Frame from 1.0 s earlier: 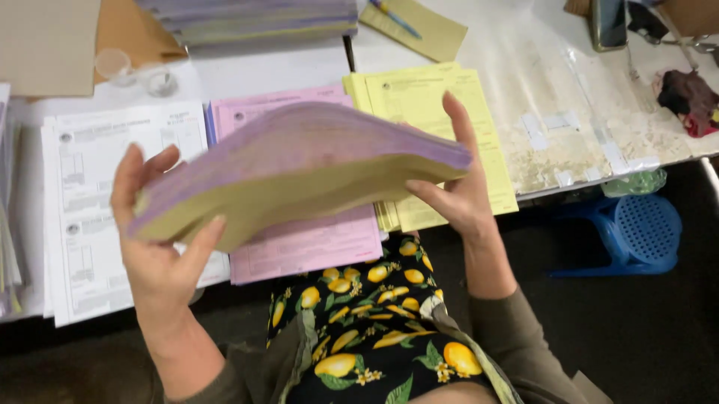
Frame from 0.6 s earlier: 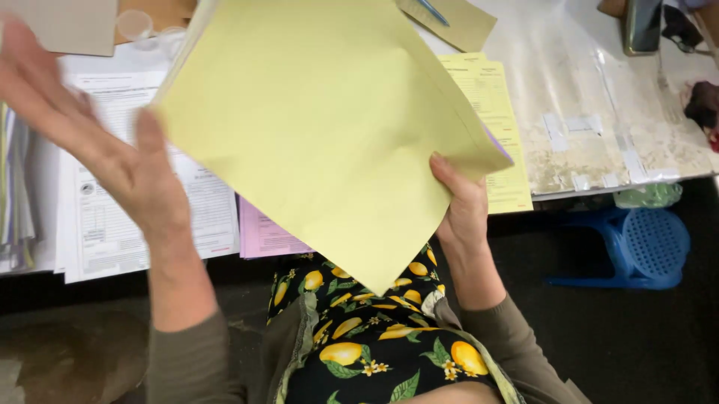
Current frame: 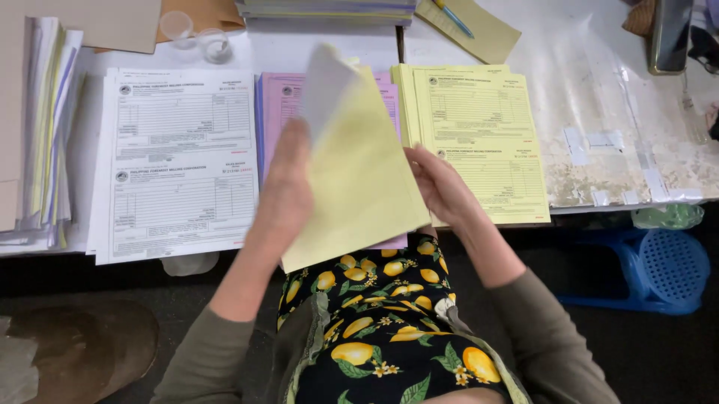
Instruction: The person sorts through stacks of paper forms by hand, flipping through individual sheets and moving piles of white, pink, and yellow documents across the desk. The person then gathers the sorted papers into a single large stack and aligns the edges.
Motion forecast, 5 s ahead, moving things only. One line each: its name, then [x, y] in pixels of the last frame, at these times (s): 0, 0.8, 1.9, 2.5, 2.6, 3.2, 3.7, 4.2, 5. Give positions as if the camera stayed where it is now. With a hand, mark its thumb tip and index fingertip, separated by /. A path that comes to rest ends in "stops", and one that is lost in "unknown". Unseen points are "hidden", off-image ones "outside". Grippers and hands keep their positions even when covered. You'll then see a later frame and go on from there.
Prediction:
thick stack of multicolored paper forms: [348, 168] [340, 148] [385, 103] [393, 161] [386, 156] [381, 175] [387, 150] [363, 155] [340, 172]
left hand: [287, 175]/[278, 128] [286, 143]/[284, 113] [346, 134]/[346, 91] [302, 147]/[247, 100] [296, 143]/[267, 113] [303, 187]/[299, 162] [290, 180]/[273, 153] [274, 160]/[223, 119] [306, 128]/[298, 106]
right hand: [428, 143]/[396, 148] [389, 142]/[394, 129] [472, 77]/[484, 39] [464, 171]/[464, 147] [466, 166]/[468, 138] [464, 180]/[459, 169] [500, 161]/[521, 146] [470, 162]/[482, 134] [423, 188]/[389, 151]

